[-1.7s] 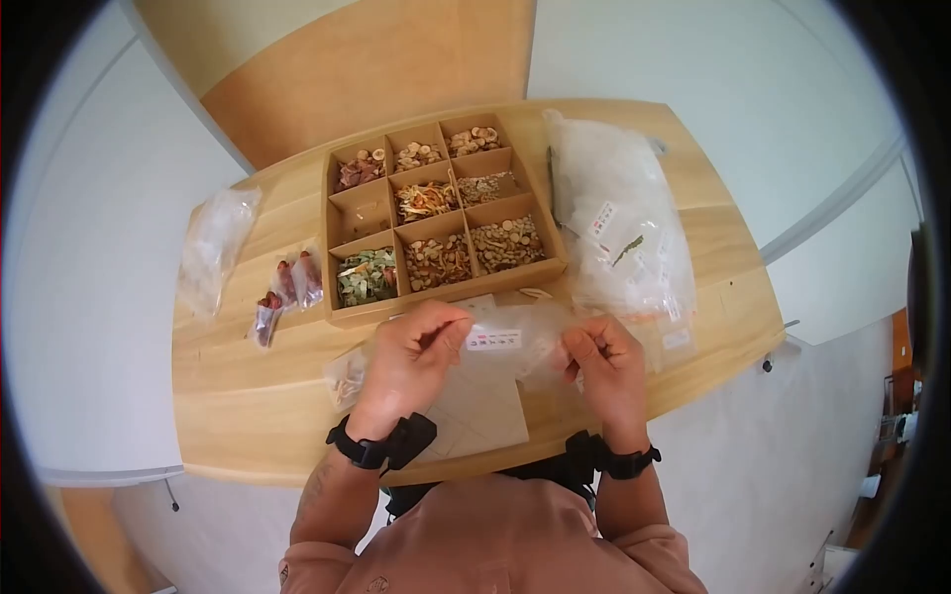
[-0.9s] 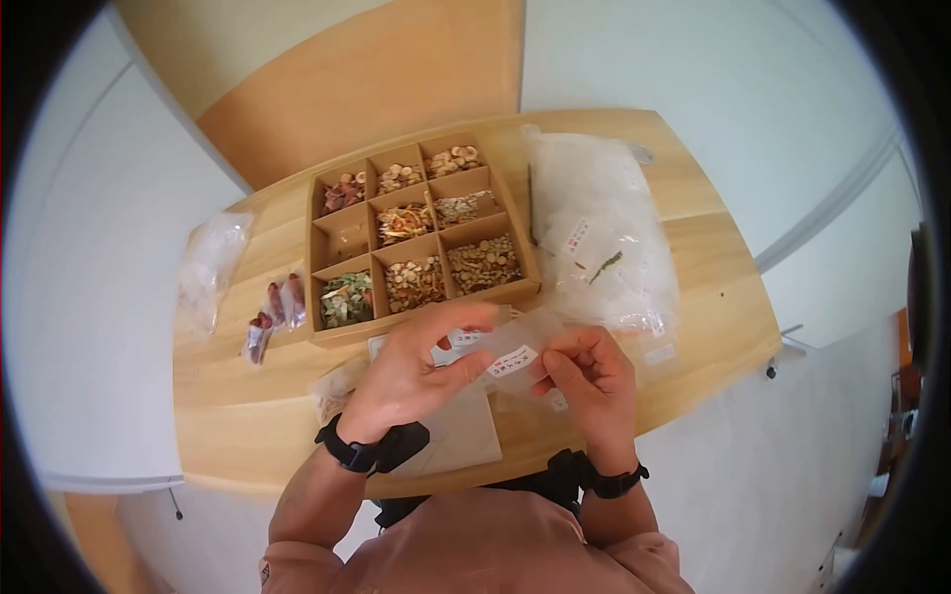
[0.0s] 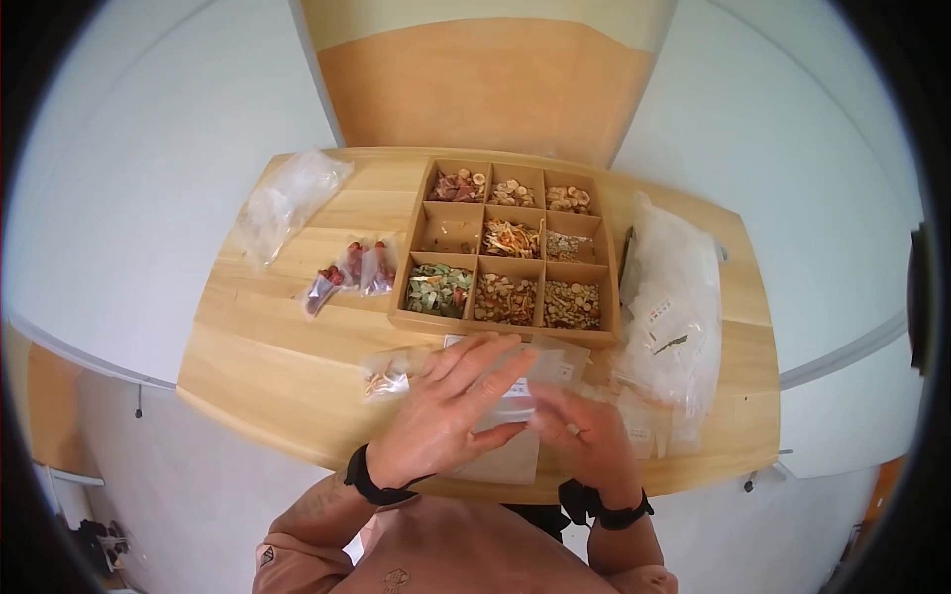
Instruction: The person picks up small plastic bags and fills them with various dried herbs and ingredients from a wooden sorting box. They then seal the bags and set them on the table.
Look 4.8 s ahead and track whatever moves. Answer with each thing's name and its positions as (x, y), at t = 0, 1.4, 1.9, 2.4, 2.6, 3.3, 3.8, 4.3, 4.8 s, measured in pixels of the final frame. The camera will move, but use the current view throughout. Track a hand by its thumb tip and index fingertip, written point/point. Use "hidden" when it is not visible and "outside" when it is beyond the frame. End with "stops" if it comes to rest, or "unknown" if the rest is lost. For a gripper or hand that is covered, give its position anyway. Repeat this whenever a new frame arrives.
small clear plastic bag with label: (520, 389) (477, 433) (490, 443) (458, 454) (444, 443) (432, 339) (428, 337) (423, 336) (421, 333)
left hand: (504, 417)/(528, 352) (460, 458)/(478, 401) (466, 476)/(481, 413) (452, 488)/(473, 414) (447, 473)/(466, 392) (448, 368)/(460, 285) (445, 370)/(458, 291) (440, 368)/(451, 290) (438, 365)/(449, 290)
right hand: (535, 419)/(532, 386) (463, 457)/(463, 445) (456, 474)/(457, 458) (429, 514)/(427, 478) (421, 500)/(421, 460) (536, 256)/(537, 238) (508, 242)/(499, 225) stops

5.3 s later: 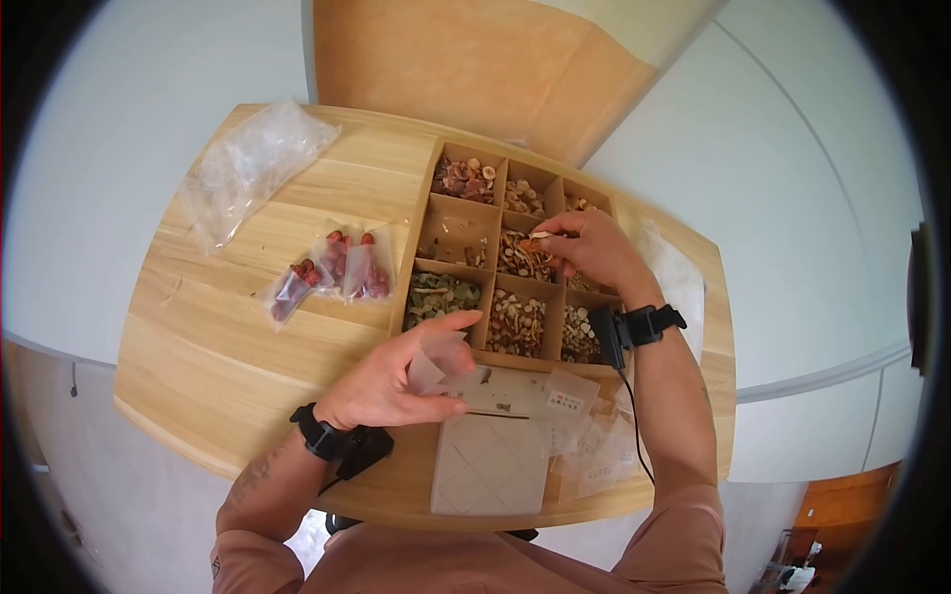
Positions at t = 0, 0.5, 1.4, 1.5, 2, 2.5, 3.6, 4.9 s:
small clear plastic bag with label: (441, 365) (436, 362) (450, 392) (450, 391) (445, 389) (441, 385) (449, 391) (452, 387)
pinch of dried orange peel strips: (539, 238) (522, 275) (473, 379) (465, 382) (470, 398) hidden hidden hidden
left hand: (459, 411)/(475, 349) (457, 419)/(463, 299) (474, 444)/(496, 353) (472, 444)/(498, 363) (476, 452)/(504, 397) (473, 443)/(504, 370) (463, 437)/(491, 345) (464, 434)/(491, 346)
right hand: (540, 241)/(539, 241) (525, 281)/(518, 277) (485, 388)/(477, 377) (478, 387)/(473, 377) (471, 377)/(467, 366) (479, 390)/(464, 373) (526, 256)/(520, 237) (529, 241)/(529, 228)

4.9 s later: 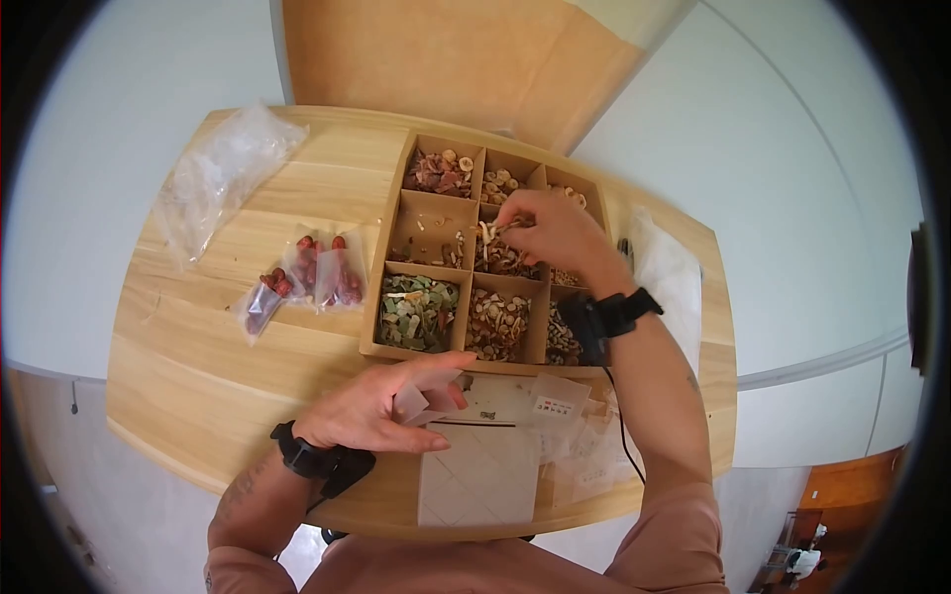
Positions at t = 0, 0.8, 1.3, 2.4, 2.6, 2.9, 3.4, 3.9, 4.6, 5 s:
small clear plastic bag with label: (426, 399) (426, 401) (427, 400) (424, 398) (422, 396) (413, 382) (416, 390) (408, 407) (414, 409) (413, 412)
pinch of dried orange peel strips: (492, 230) (493, 247) (510, 237) (513, 235) (512, 233) (525, 229) (459, 376) (415, 418) (416, 423) (421, 426)
left hand: (442, 448)/(467, 354) (443, 445)/(470, 360) (437, 445)/(470, 364) (443, 444)/(471, 363) (440, 444)/(469, 360) (434, 445)/(458, 337) (439, 452)/(465, 334) (443, 463)/(467, 411) (441, 465)/(476, 373) (440, 464)/(473, 352)
right hand: (508, 237)/(508, 222) (500, 262)/(487, 239) (521, 235)/(510, 227) (513, 234)/(512, 228) (521, 232)/(517, 231) (528, 229)/(521, 225) (484, 370)/(460, 357) (442, 413)/(404, 406) (450, 428)/(425, 414) (446, 434)/(410, 427)

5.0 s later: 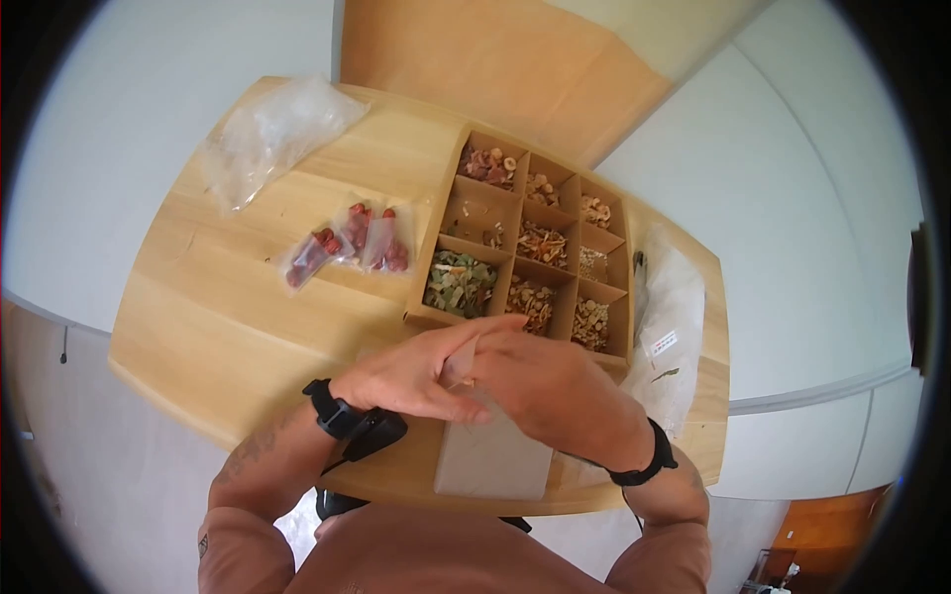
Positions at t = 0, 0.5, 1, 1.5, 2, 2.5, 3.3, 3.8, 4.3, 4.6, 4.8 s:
pinch of dried orange peel strips: (468, 382) (477, 366) (471, 358) (470, 358) (470, 358) (473, 358) hidden hidden hidden hidden hidden
pinch of dried orange peel strips: hidden hidden (528, 236) (551, 217) (543, 223) (550, 234) (478, 364) (478, 352) (476, 356) stops
left hand: (484, 418)/(521, 318) (483, 422)/(523, 324) (478, 413)/(516, 322) (477, 412)/(516, 322) (477, 411)/(517, 323) (480, 412)/(519, 319) (483, 415)/(523, 346) (482, 416)/(521, 337) (484, 419)/(518, 357) stops
right hand: (494, 388)/(466, 375) (579, 258)/(572, 242) (538, 247)/(529, 229) (559, 222)/(553, 215) (552, 229)/(543, 222) (558, 236)/(549, 230) (495, 370)/(480, 356) (493, 361)/(473, 338) (490, 345)/(484, 336) (492, 352)/(481, 340) (485, 364)/(471, 346)

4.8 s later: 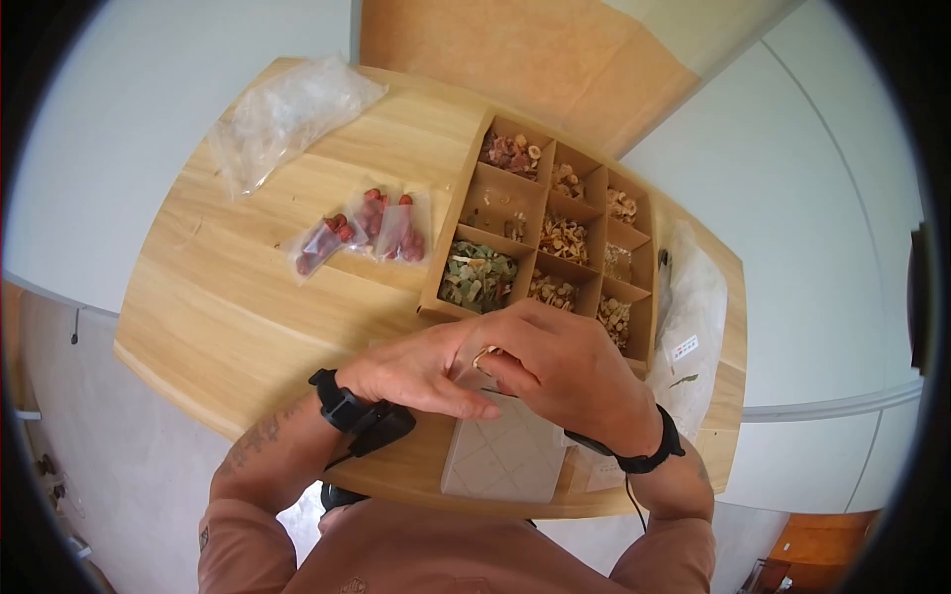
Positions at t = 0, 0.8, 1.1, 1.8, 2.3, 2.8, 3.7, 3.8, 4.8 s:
pinch of dried orange peel strips: hidden hidden hidden hidden hidden hidden (555, 232) (552, 236) (581, 213)
left hand: (492, 422)/(538, 362) (491, 412)/(536, 315) (492, 411)/(534, 314) (493, 411)/(535, 315) (490, 413)/(536, 317) stops
right hand: (500, 367)/(486, 347) (579, 249)/(569, 224) (561, 244)/(546, 216) (583, 222)/(572, 208) (554, 214)/(556, 200) (552, 236)/(551, 216) (567, 251)/(547, 222) (565, 252)/(548, 226) (581, 221)/(572, 214)

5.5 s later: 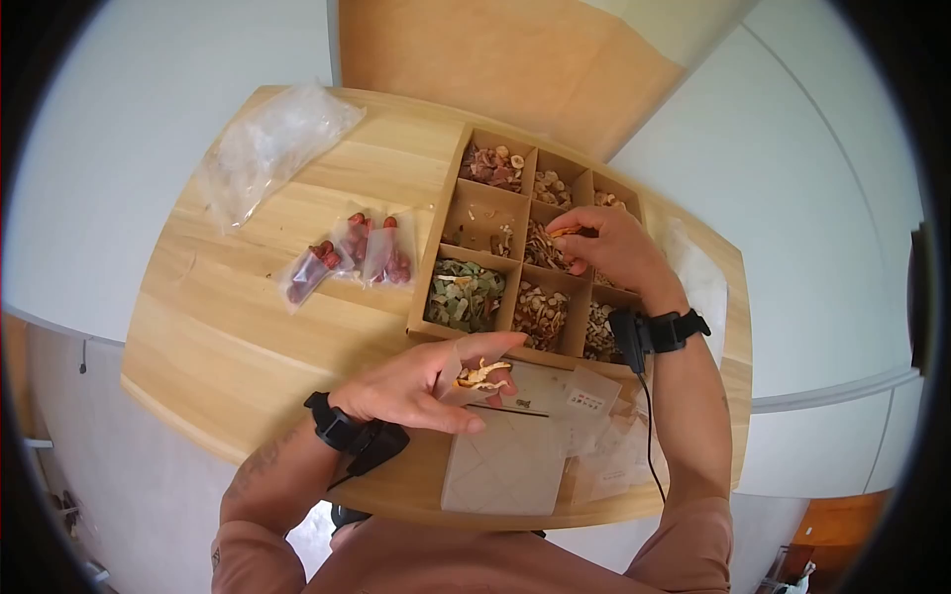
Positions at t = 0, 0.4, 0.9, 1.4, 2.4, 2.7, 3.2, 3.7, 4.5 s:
pinch of dried orange peel strips: (563, 233) (544, 273) (491, 355) (492, 360) (490, 360) (495, 362) (487, 362) stops
left hand: (484, 434)/(520, 333) (482, 432)/(519, 326) (490, 436)/(531, 360) (488, 426)/(528, 352) (488, 420)/(525, 349) (488, 420)/(521, 331) (487, 422)/(518, 364) (489, 422)/(515, 363) (486, 414)/(516, 363)
right hand: (561, 241)/(553, 235) (541, 284)/(529, 275) (493, 366)/(473, 355) (500, 370)/(478, 356) (502, 369)/(474, 350) (507, 369)/(490, 353) (498, 366)/(476, 353) stops

